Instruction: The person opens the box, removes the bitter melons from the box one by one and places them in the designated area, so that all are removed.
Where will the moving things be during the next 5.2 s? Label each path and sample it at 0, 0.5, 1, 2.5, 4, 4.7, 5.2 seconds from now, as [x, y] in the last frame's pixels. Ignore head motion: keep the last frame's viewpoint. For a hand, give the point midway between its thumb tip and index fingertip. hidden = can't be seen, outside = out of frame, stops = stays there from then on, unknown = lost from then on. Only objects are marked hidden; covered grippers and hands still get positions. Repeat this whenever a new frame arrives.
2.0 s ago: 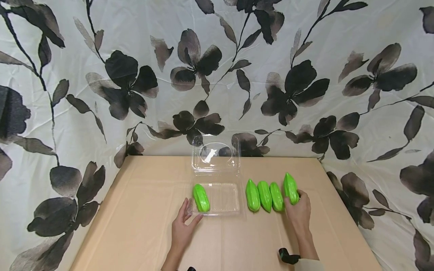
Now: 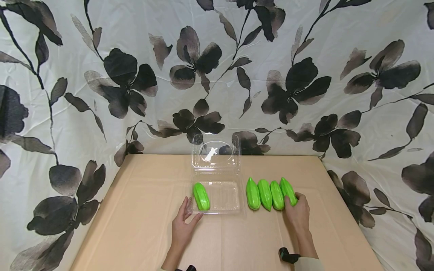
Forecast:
right hand: [292, 196] [293, 195] [291, 192] [280, 188] [256, 187] [243, 189] [233, 191]

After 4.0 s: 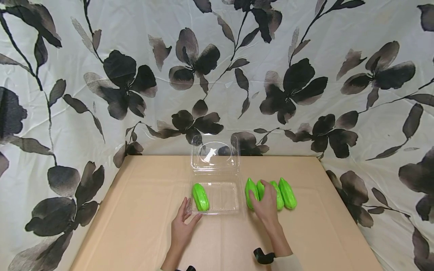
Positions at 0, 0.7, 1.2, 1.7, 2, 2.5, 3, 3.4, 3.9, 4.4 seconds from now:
right hand: [255, 187] [242, 189] [232, 191] [227, 192] [223, 193] [217, 194] [212, 194] [208, 195] [204, 196] [202, 197]

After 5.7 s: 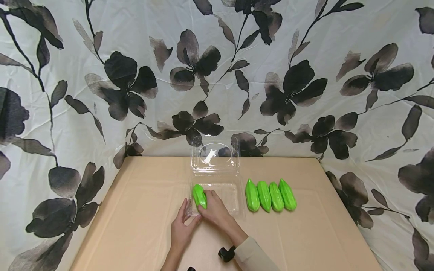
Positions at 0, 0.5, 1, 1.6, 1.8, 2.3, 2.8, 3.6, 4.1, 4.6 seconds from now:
green bitter melon: [199, 196] [200, 196] [206, 194] [218, 188] [223, 186] [237, 183] [246, 181] [262, 179] [274, 178] [286, 180]
right hand: [200, 200] [201, 200] [208, 198] [220, 192] [224, 189] [238, 186] [248, 185] [264, 184] [276, 182] [289, 185]

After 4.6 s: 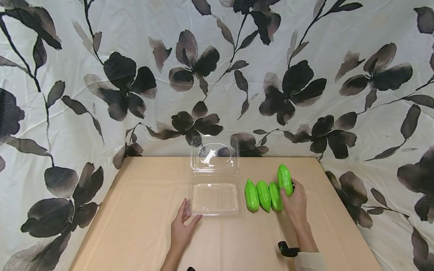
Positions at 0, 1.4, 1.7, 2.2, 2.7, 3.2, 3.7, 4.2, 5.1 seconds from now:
green bitter melon: [285, 180] [301, 187] [301, 189] [299, 190] [297, 192] stops
left hand: [191, 208] [191, 208] [192, 208] [191, 208] [191, 209] [191, 209] [191, 209] [184, 207] [178, 199]
right hand: [288, 185] [306, 193] [305, 195] [305, 196] [303, 199] [302, 199] [303, 198] [299, 193] [278, 186]

